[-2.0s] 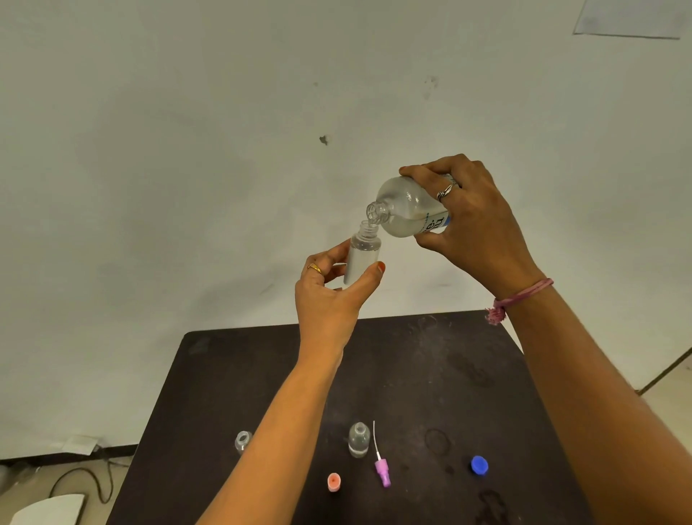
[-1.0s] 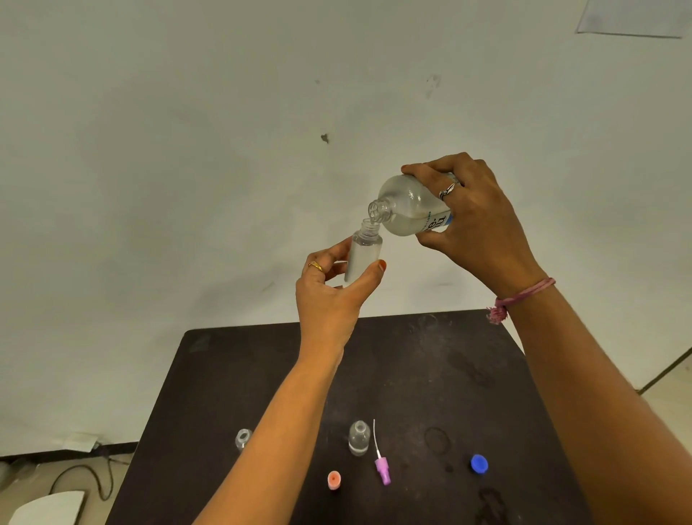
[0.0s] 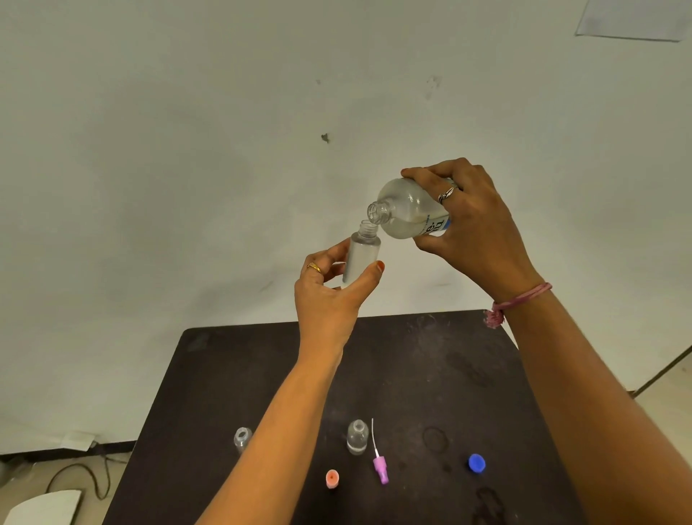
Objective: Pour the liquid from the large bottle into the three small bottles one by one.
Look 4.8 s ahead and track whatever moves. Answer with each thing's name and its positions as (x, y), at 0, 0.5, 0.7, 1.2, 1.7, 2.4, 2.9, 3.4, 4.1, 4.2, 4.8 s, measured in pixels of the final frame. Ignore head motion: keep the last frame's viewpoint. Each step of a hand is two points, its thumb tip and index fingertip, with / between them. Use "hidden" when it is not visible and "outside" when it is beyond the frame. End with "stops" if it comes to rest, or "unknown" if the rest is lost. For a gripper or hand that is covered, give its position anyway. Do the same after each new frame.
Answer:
large clear bottle with blue and white label: (412, 209) (402, 228) (393, 242) (363, 304) (349, 342) (356, 365) (359, 368) (354, 364) (368, 330) (369, 321) (390, 258)
small clear plastic bottle: (362, 257) (348, 254) (341, 262) (311, 323) (300, 399) (307, 446) stops
small clear plastic bottle: (242, 439) (242, 439) (242, 439) (242, 439) (242, 439) (242, 439) (242, 439) (242, 439) (258, 364) (275, 345) (338, 269)
left hand: (378, 258)/(351, 236) (363, 258)/(335, 237) (354, 268)/(327, 245) (325, 330)/(303, 303) (309, 408)/(296, 383) (314, 461)/(308, 439) (308, 457)/(296, 415) (258, 457)/(236, 421) (272, 371)/(258, 353) (288, 353)/(272, 335) (354, 279)/(330, 256)
right hand: (416, 232)/(414, 171) (388, 259)/(399, 196) (372, 273)/(390, 211) (339, 315)/(365, 269) (327, 353)/(356, 314) (335, 376)/(362, 342) (338, 377)/(366, 344) (332, 375)/(361, 340) (345, 341)/(371, 301) (347, 332)/(371, 291) (369, 280)/(385, 220)

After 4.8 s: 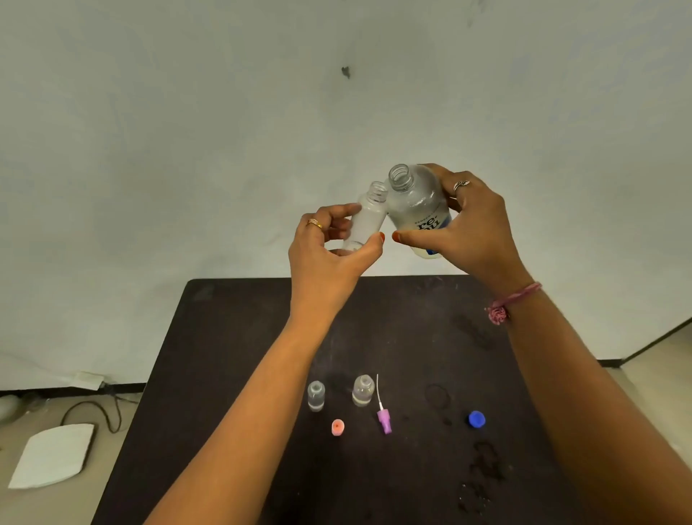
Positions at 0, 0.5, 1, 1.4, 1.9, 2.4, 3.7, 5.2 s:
large clear bottle with blue and white label: (419, 211) (437, 171) (437, 156) (435, 151) (438, 146) stops
small clear plastic bottle: (367, 219) (382, 204) stops
left hand: (380, 232)/(355, 205) (395, 219)/(369, 192) (394, 213)/(365, 186) (394, 214)/(368, 185) (397, 213)/(370, 185) stops
right hand: (395, 234)/(417, 168) (423, 203)/(438, 132) (430, 185)/(441, 113) (435, 177)/(440, 105) (441, 171)/(444, 101) stops

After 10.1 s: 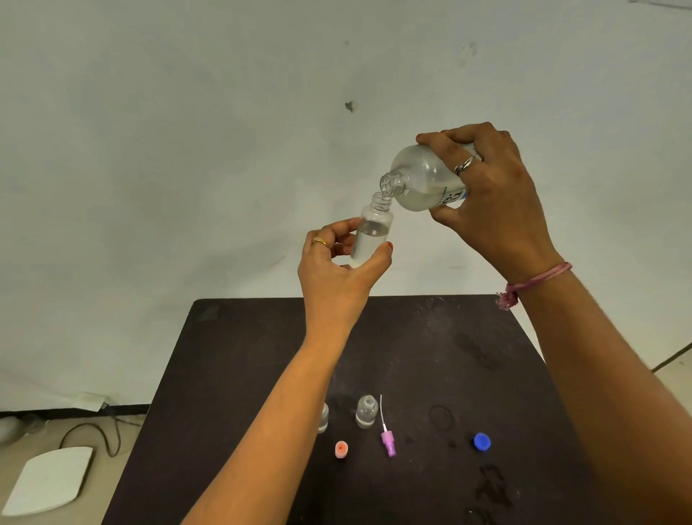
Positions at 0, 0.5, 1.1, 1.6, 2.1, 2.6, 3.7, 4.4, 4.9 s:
large clear bottle with blue and white label: (428, 178) (427, 177) (427, 177) (423, 178) (422, 175) (420, 173) (416, 173) (413, 172) (407, 175)
small clear plastic bottle: (372, 229) (369, 230) (368, 232) (364, 232) (363, 228) (362, 226) (357, 226) (353, 225) (347, 227)
left hand: (389, 239)/(361, 218) (387, 238)/(358, 220) (386, 240)/(355, 221) (382, 239)/(351, 221) (381, 238)/(348, 217) (380, 235)/(348, 216) (375, 235)/(340, 213) (373, 234)/(338, 215) (367, 237)/(331, 215)
right hand: (434, 199)/(428, 138) (431, 200)/(426, 136) (433, 200)/(426, 136) (430, 200)/(423, 137) (430, 198)/(420, 135) (427, 196)/(418, 132) (424, 196)/(414, 132) (421, 196)/(411, 132) (415, 198)/(406, 133)

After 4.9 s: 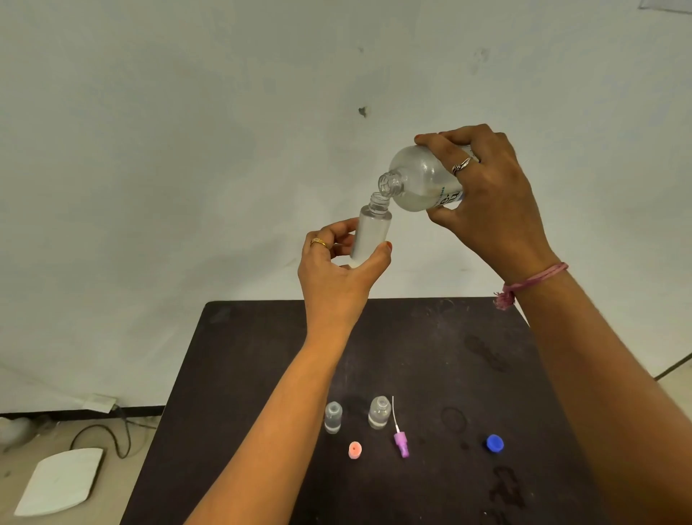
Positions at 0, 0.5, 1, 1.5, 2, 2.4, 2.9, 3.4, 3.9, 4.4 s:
large clear bottle with blue and white label: (426, 179) (408, 190) (382, 215) (348, 264) (325, 315) (323, 331) (327, 342) (345, 350) (417, 365) (481, 391)
small clear plastic bottle: (371, 229) (356, 231) (314, 238) (266, 294) (243, 357) (251, 388) (259, 411) stops
left hand: (388, 239)/(354, 218) (374, 239)/(339, 222) (331, 247)/(294, 229) (280, 299)/(250, 281) (254, 363)/(233, 345) (259, 398)/(244, 381) (266, 421)/(254, 404) (270, 423)/(245, 393) (313, 409)/(288, 380) (399, 427)/(372, 402)
right hand: (433, 201)/(426, 138) (403, 220)/(411, 155) (364, 247)/(381, 182) (325, 277)/(354, 229) (304, 326)/(333, 285) (304, 341)/(331, 302) (313, 353)/(335, 316) (330, 362)/(353, 325) (402, 374)/(427, 338) (469, 404)/(485, 368)

